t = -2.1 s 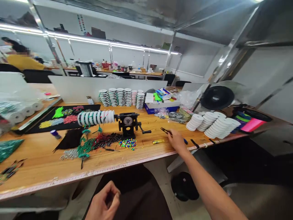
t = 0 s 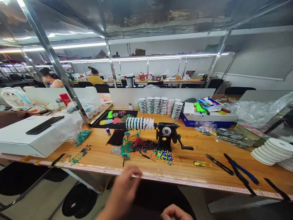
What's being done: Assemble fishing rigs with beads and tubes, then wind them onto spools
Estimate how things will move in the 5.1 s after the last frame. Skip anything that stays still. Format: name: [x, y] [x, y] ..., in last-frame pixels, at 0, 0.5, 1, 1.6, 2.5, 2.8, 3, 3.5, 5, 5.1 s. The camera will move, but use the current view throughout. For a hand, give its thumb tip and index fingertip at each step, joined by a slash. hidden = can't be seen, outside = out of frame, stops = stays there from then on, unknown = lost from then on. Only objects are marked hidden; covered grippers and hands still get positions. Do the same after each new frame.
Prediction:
thin black tube: hidden [106, 143] [124, 174] [158, 214] [156, 204] stops
left hand: [136, 172]/[138, 175] [107, 143]/[105, 144] [128, 171]/[123, 174] outside [162, 211]/[159, 211] [164, 211]/[160, 205] [163, 211]/[159, 207] [166, 212]/[160, 206] [165, 215]/[161, 208] [165, 215]/[161, 208]

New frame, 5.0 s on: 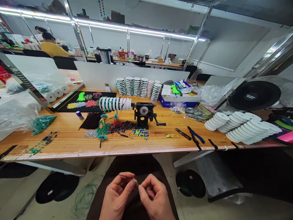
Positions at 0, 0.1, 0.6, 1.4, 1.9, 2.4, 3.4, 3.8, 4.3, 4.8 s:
yellow lighter: [172, 136] [172, 136] [172, 136] [171, 135] [146, 160] [137, 158] [149, 148] [160, 140] [173, 132] [173, 132]
thin black tube: [128, 177] [128, 177] [129, 178] [127, 169] [125, 164] [121, 160] [121, 157] [121, 163] [124, 164] [126, 164]
thin fishing line: [138, 185] [138, 185] [139, 183] hidden hidden hidden hidden hidden [139, 165] [140, 171]
left hand: [136, 181]/[134, 177] [136, 181]/[134, 177] [137, 181]/[135, 181] [135, 168]/[135, 165] [136, 163]/[134, 159] [132, 159]/[130, 154] [133, 155]/[131, 151] [136, 158]/[135, 154] [135, 164]/[135, 161] [136, 166]/[134, 163]
right hand: [138, 186]/[142, 194] [138, 186]/[142, 194] [138, 183]/[143, 191] [174, 136]/[167, 133] [149, 154]/[141, 168] [139, 152]/[136, 162] [150, 143]/[147, 149] [161, 139]/[158, 136] [140, 165]/[141, 171] [141, 172]/[144, 178]

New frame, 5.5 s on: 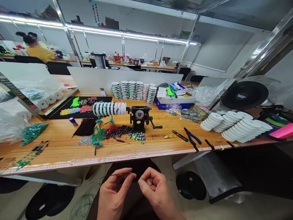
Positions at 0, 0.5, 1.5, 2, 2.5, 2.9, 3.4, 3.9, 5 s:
thin black tube: [122, 174] [122, 175] [125, 177] [123, 176] [125, 176] [122, 175] [122, 183] [125, 182] [125, 190]
thin fishing line: [137, 180] [137, 180] [135, 178] [135, 176] [136, 176] [135, 177] [135, 183] [137, 183] [140, 191]
left hand: [134, 176]/[131, 171] [133, 177]/[131, 172] [133, 176]/[134, 178] [133, 177]/[133, 177] [134, 177]/[134, 181] [131, 177]/[130, 178] [133, 181]/[133, 184] [133, 182]/[134, 186] [137, 191]/[140, 194]
right hand: [137, 180]/[142, 186] [137, 181]/[142, 187] [134, 179]/[135, 184] [134, 175]/[137, 183] [137, 172]/[134, 172] [136, 175]/[138, 184] [134, 180]/[136, 191] [139, 177]/[134, 178] [141, 191]/[138, 193]

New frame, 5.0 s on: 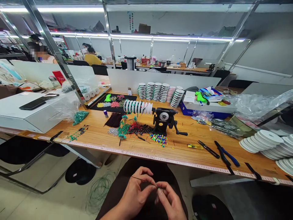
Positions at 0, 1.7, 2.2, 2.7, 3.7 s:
thin fishing line: [157, 188] hidden hidden hidden [159, 179]
small green rig bead: hidden hidden hidden [141, 161] [151, 178]
left hand: [155, 186]/[158, 190] [126, 136]/[126, 138] [132, 131]/[133, 133] [141, 155]/[138, 161] [153, 181]/[151, 186]

